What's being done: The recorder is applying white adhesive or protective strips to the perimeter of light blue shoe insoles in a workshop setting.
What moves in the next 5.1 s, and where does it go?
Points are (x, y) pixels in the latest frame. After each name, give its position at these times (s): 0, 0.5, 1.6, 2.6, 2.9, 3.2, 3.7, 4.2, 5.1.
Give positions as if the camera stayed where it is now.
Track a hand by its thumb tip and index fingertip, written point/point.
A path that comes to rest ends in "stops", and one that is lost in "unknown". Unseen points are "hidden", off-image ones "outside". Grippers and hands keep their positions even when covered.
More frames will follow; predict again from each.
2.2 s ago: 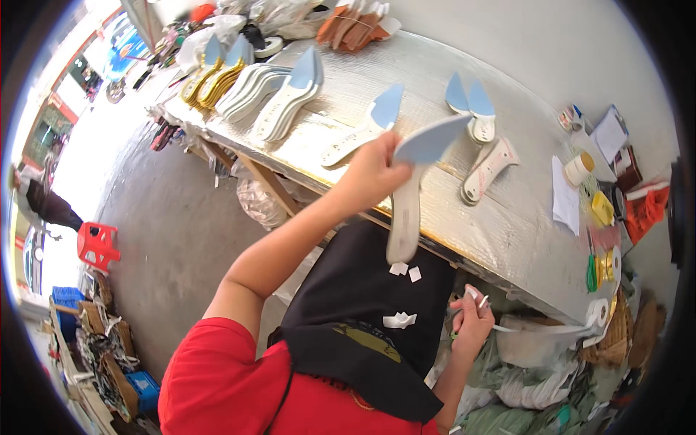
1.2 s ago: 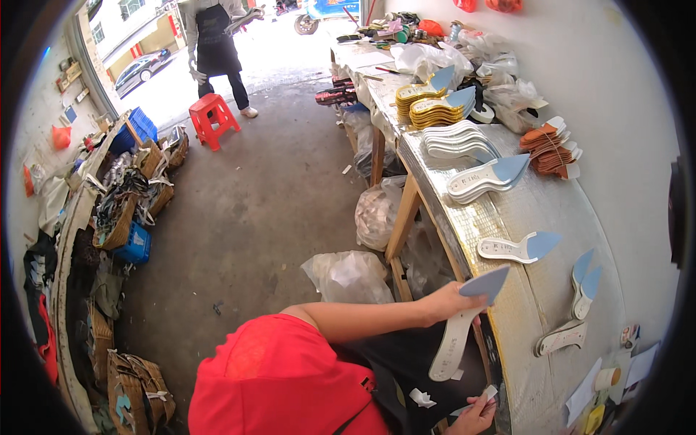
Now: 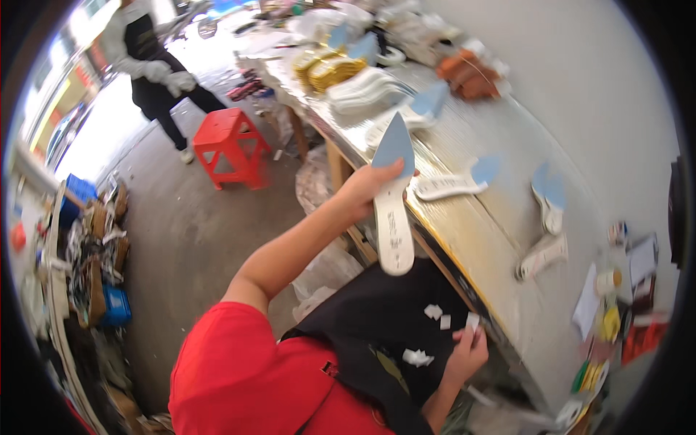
white insole with light blue toe: (390, 194) (433, 313) (432, 310) (452, 311) (445, 299) (447, 275) (448, 307) (446, 310) (454, 245)
white adhesive strip: (472, 323) (464, 305) (455, 320) (464, 311) (463, 302) (422, 328) (440, 355) (440, 336) (439, 303)
left hand: (401, 159)/(409, 166) (458, 288)/(464, 293) (457, 280)/(461, 288) (466, 294)/(482, 285) (455, 294)/(460, 301) (458, 271)/(458, 279) (460, 309)/(452, 322) (456, 318)/(453, 327) (460, 254)/(464, 258)
right hand: (471, 327)/(466, 328) (460, 312)/(465, 305) (440, 318)/(434, 316) (455, 319)/(445, 323) (451, 311)/(440, 319) (441, 330)/(439, 324) (480, 301)/(474, 300) (463, 301)/(458, 304) (428, 334)/(434, 322)

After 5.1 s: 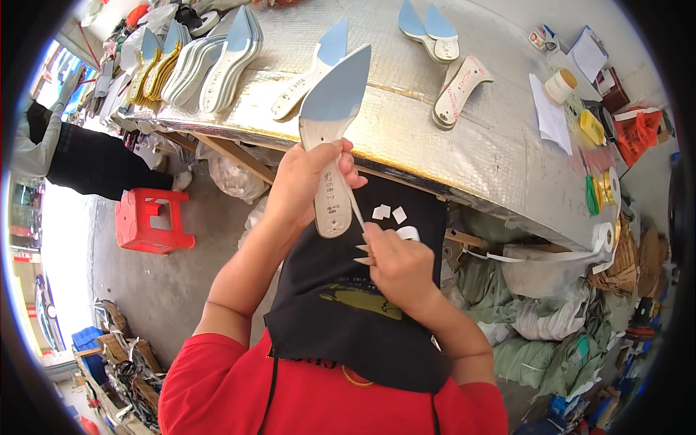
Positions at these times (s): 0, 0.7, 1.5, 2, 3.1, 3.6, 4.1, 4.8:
white insole with light blue toe: (325, 141) (312, 157) (325, 228) (352, 223) (352, 203) (357, 207) (364, 208) (357, 196)
white adhesive strip: (357, 209) (412, 179) (387, 194) (387, 189) (382, 190) (378, 211) (385, 220) (389, 201)
small thread snips: (367, 254) (382, 245) (400, 234) hidden hidden hidden (410, 237) (419, 222)
left hand: (338, 146)/(349, 146) (328, 160)/(338, 159) (356, 208)/(359, 209) (376, 182)/(383, 183) (370, 145)/(383, 164) (376, 146)/(383, 168) (384, 150)/(391, 168) (360, 156)/(375, 184)
right hand: (375, 245)/(371, 230) (406, 191)/(391, 195) (399, 220)/(400, 210) (382, 202)/(390, 192) (395, 223)/(388, 220) (374, 232)/(363, 237) (387, 234)/(377, 240) (399, 209)/(388, 216)

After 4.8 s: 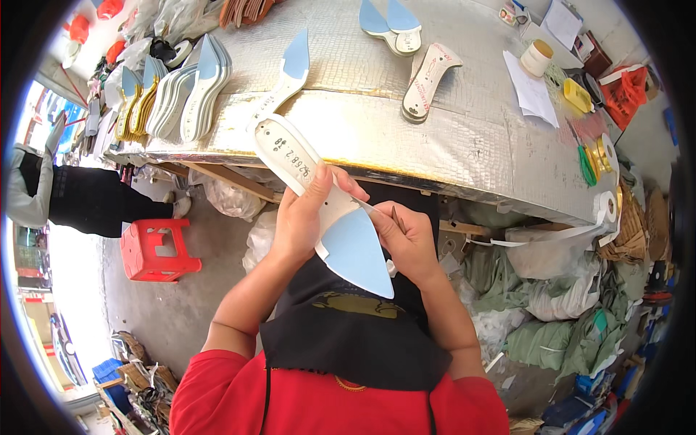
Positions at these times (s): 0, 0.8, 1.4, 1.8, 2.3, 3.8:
white insole with light blue toe: (328, 204) (328, 207) (320, 204) (322, 207) (322, 209) (358, 208)
white adhesive strip: (363, 204) (368, 204) (357, 196) (363, 203) (362, 209) (386, 222)
small thread snips: (398, 221) (401, 213) (387, 228) (377, 240) (386, 228) (404, 207)
left hand: (324, 165)/(346, 190) (308, 161)/(335, 184) (304, 163)/(329, 180) (308, 165)/(333, 187) (311, 167)/(335, 189) (376, 188)/(374, 187)
right hand: (375, 210)/(367, 219) (379, 216)/(372, 204) (394, 203)/(369, 207) (373, 209)/(359, 221) (386, 202)/(374, 217) (392, 203)/(382, 214)

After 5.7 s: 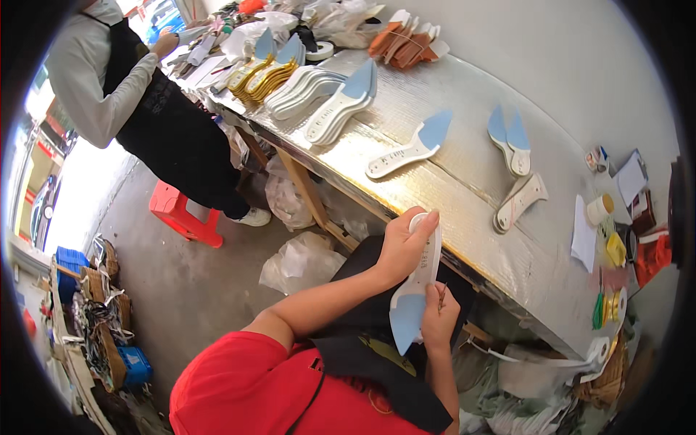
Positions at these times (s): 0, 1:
white insole with light blue toe: (416, 281) (345, 93)
small thread snips: (442, 298) (567, 260)
left hand: (435, 213)/(431, 227) (340, 110)/(327, 93)
right hand: (432, 286)/(426, 284) (564, 256)/(567, 256)

